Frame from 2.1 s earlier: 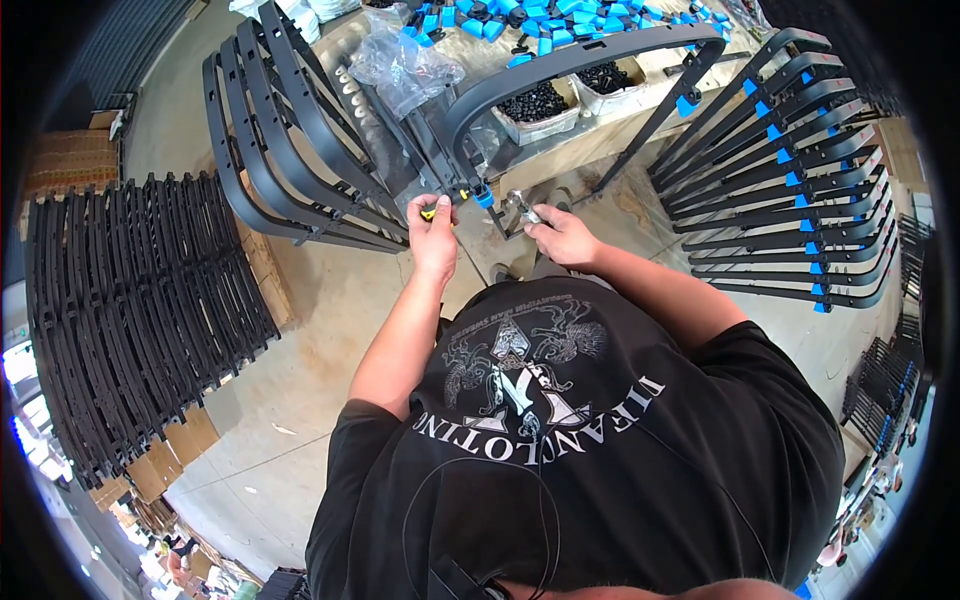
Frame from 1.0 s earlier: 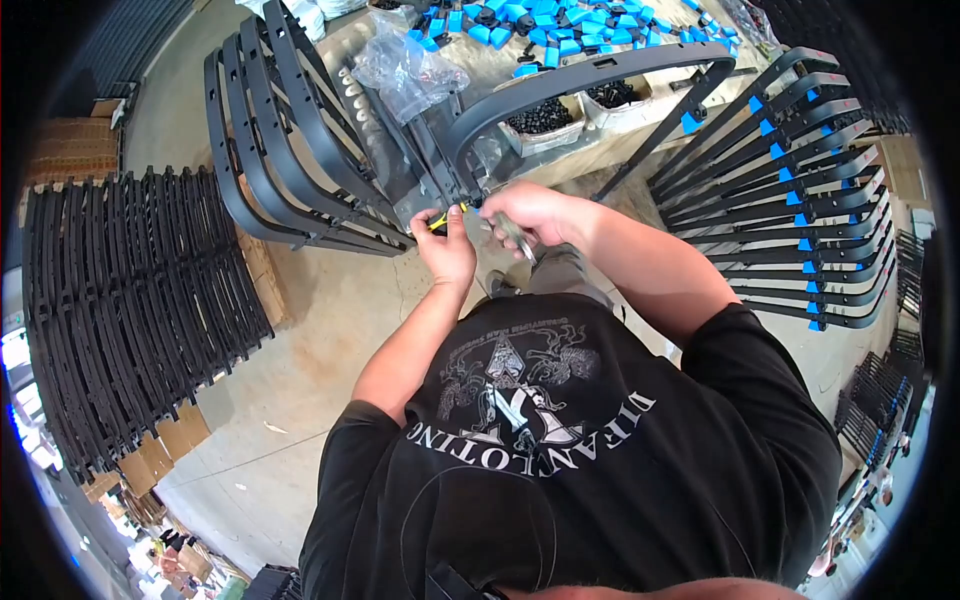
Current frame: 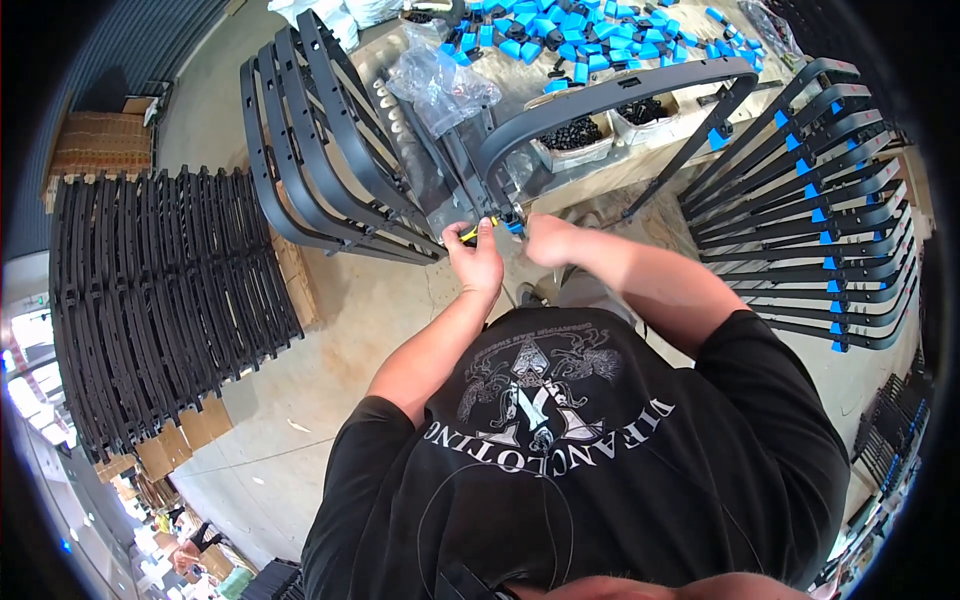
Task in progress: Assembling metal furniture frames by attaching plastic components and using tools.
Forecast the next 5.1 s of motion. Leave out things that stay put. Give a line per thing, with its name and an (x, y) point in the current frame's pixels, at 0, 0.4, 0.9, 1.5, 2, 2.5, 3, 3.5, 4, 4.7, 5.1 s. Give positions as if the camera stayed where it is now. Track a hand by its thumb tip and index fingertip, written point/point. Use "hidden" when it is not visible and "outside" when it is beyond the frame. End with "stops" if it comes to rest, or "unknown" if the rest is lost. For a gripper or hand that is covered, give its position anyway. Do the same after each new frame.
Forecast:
yellow and black T-handle hex key: (473, 231) (469, 234) (471, 232) (466, 236) (468, 237) (462, 235) (464, 234) (469, 238) (467, 238) (667, 173) (723, 153)
silver ratchet wrench: (534, 232) (520, 226) (527, 232) (534, 263) (525, 240) (534, 254) (535, 251) (536, 252) (613, 224) (649, 197) (684, 145)
left hand: (479, 224)/(463, 228) (475, 225)/(459, 230) (476, 224)/(463, 232) (478, 225)/(466, 233) (473, 224)/(459, 232) (474, 225)/(462, 234) (481, 223)/(460, 226) (498, 247)/(495, 254) (477, 235)/(478, 252) (660, 194)/(654, 182) (695, 151)/(685, 149)
right hand: (521, 243)/(531, 241) (518, 245)/(526, 245) (522, 255)/(525, 253) (525, 254)/(532, 255) (523, 258)/(532, 252) (522, 254)/(528, 252) (526, 255)/(534, 243) (527, 254)/(535, 243) (602, 238)/(600, 237) (654, 177)/(631, 185) (721, 161)/(705, 151)

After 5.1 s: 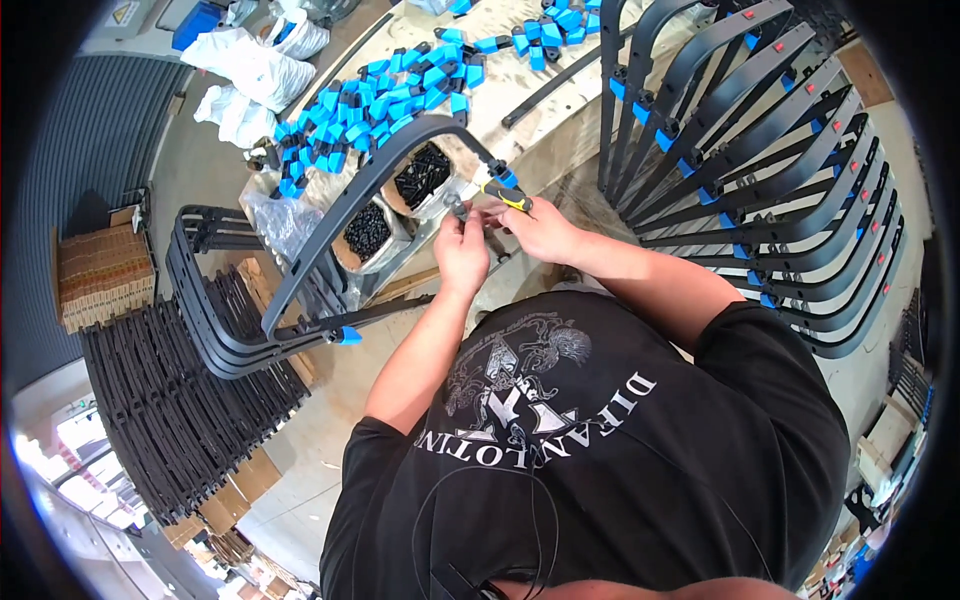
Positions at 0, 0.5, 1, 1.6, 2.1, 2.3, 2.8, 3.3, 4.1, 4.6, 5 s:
yellow and black T-handle hex key: (511, 199) (525, 151) (511, 159) (520, 153) (522, 150) (533, 148) (529, 144) (525, 146) stops
silver ratchet wrench: (462, 213) (502, 223) (507, 214) (532, 210) (527, 213) (529, 211) (528, 214) (522, 217) (524, 209) (503, 226) (387, 256)
left hand: (474, 215)/(471, 212) (502, 197)/(482, 187) (500, 190)/(502, 189) (511, 192)/(515, 199) (528, 204)/(529, 211) (511, 186)/(515, 195) (528, 199)/(534, 199) (531, 208)/(526, 211) (531, 201)/(517, 207) (504, 212)/(502, 213) (403, 250)/(391, 244)
right hand: (503, 215)/(488, 207) (533, 143)/(527, 143) (522, 141)/(515, 153) (523, 135)/(532, 145) (522, 138)/(527, 149) (515, 151)/(538, 149) (509, 154)/(536, 149) (508, 156)/(537, 149) (533, 182)/(544, 167) (541, 169)/(561, 144) (513, 171)/(517, 139)

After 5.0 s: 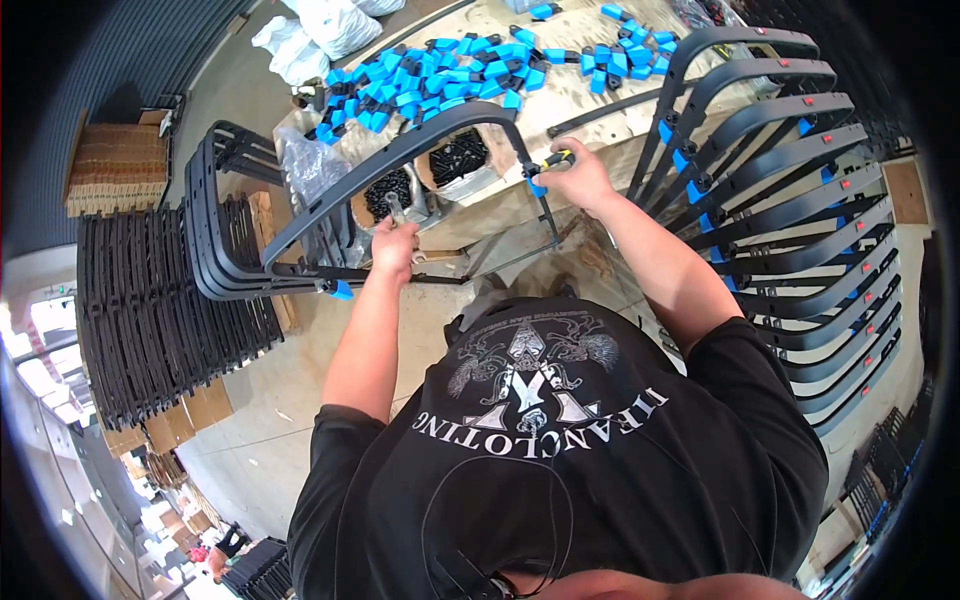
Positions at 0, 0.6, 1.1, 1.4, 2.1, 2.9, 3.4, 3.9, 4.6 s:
dark metal U-shaped frame: (382, 162) (382, 162) (382, 162) (382, 162) (395, 179) (402, 199) (415, 203) (402, 192) (337, 200)
yellow and black T-handle hex key: (557, 159) (462, 172) (395, 187) stops
left hand: (416, 224)/(406, 216) (417, 325)/(417, 316) (385, 327)/(384, 320) (360, 293)/(351, 285) (355, 288)/(356, 294) (353, 286)/(338, 284) (374, 289)/(361, 275) (368, 293)/(357, 282) (296, 175)/(298, 171)
right hand: (542, 179)/(554, 152) (541, 219)/(545, 212) (422, 246)/(432, 227) (538, 220)/(557, 204) (530, 189)/(544, 198) (544, 182)/(558, 162) (543, 195)/(540, 175) (456, 62)/(466, 32) (356, 145)/(361, 134)

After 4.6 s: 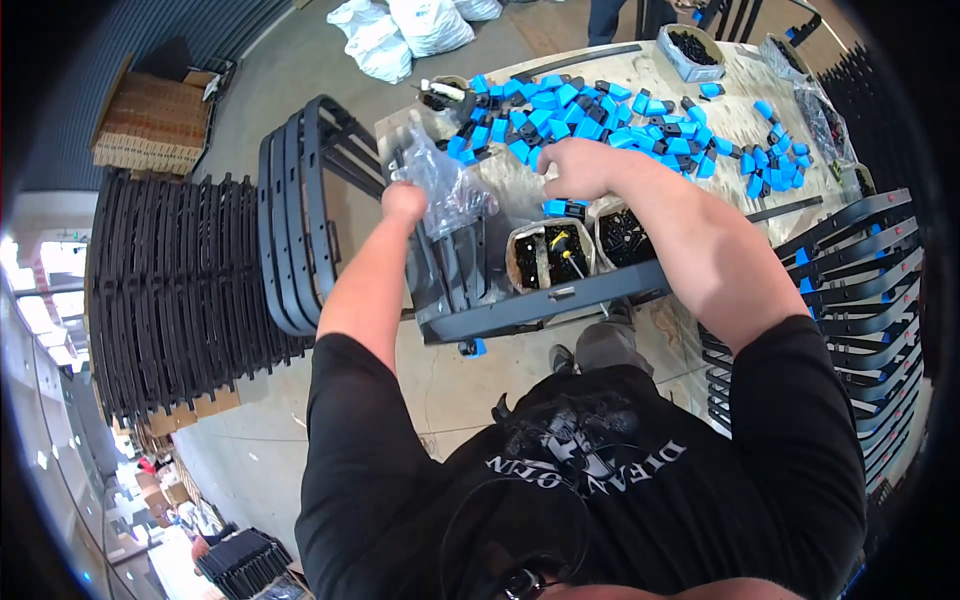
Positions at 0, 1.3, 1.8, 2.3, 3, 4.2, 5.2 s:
dark metal U-shaped frame: (578, 294) (578, 294) (578, 294) (578, 294) (578, 294) (592, 280) (741, 509)
small red plastic insert: hidden hidden hidden (490, 252) (554, 287) (548, 282) (717, 507)
left hand: (414, 190)/(413, 184) (459, 205)/(456, 203) (424, 222)/(428, 220) (496, 262)/(504, 231) (552, 302)/(544, 290) (483, 324)/(459, 318) (666, 489)/(665, 494)
right hand: (552, 192)/(548, 177) (542, 199)/(539, 177) (545, 192)/(542, 173) (544, 186)/(547, 167) (543, 185)/(543, 167) (541, 191)/(554, 179) (786, 501)/(773, 496)

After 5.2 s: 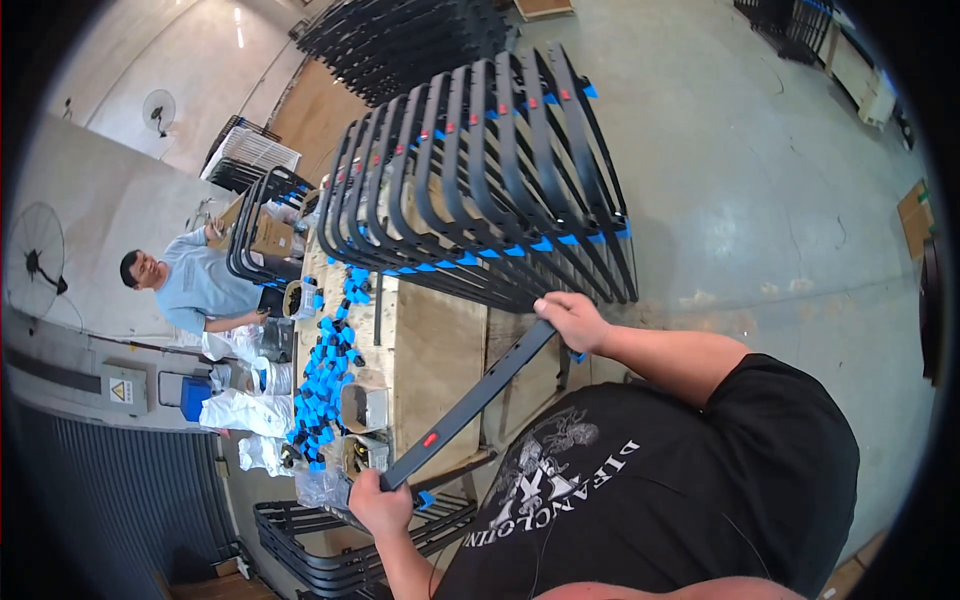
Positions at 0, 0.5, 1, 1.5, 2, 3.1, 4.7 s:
dark metal U-shaped frame: (473, 402) (620, 196) (620, 89) (592, 94) stops
dark metal U-shaped frame: (278, 562) (278, 562) (278, 562) (278, 562) (278, 562) (278, 562) outside
small red plastic insert: (430, 439) (579, 224) (618, 93) (597, 93) hidden hidden hidden
left hand: (396, 477)/(385, 481) (547, 307)/(528, 305) (622, 155)/(610, 157) (618, 147)/(604, 149) (566, 448)/(549, 456) (542, 568)/(547, 564) outside
right hand: (538, 307)/(541, 322) (745, 113)/(734, 113) (759, 473)/(757, 482) (769, 424)/(767, 430) (698, 399)/(697, 400) (560, 410)/(553, 403) (425, 586)/(409, 578)

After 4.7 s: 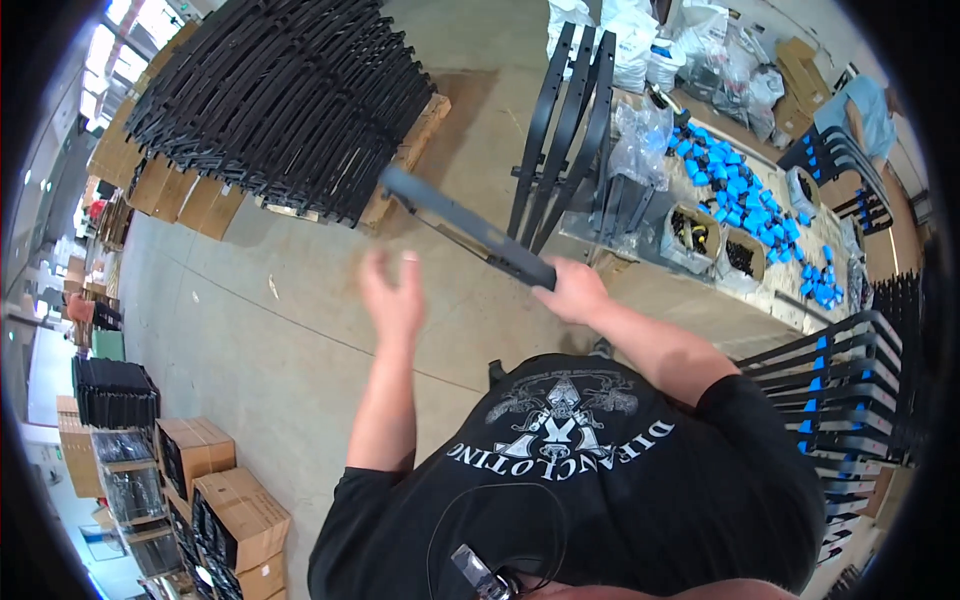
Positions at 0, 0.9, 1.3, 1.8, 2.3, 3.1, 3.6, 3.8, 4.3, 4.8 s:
dark metal U-shaped frame: (468, 225) (606, 289) (654, 251) (634, 204) (674, 224) (694, 219) (710, 239) (699, 245) (680, 246) (682, 240)
left hand: (406, 257)/(385, 249) (543, 241)/(553, 261) (640, 214)/(643, 231) (626, 167)/(628, 181) (642, 174)/(638, 186) (671, 161)/(654, 160) (747, 202)/(716, 201) stops
right hand: (541, 295)/(548, 266) (747, 331)/(748, 310) (790, 302)/(788, 287) (775, 261)/(775, 241) (781, 260)/(789, 240) (811, 256)/(820, 242) (732, 382)/(731, 383) (741, 330)/(741, 331) (712, 251)/(709, 248) (714, 247)/(712, 248)

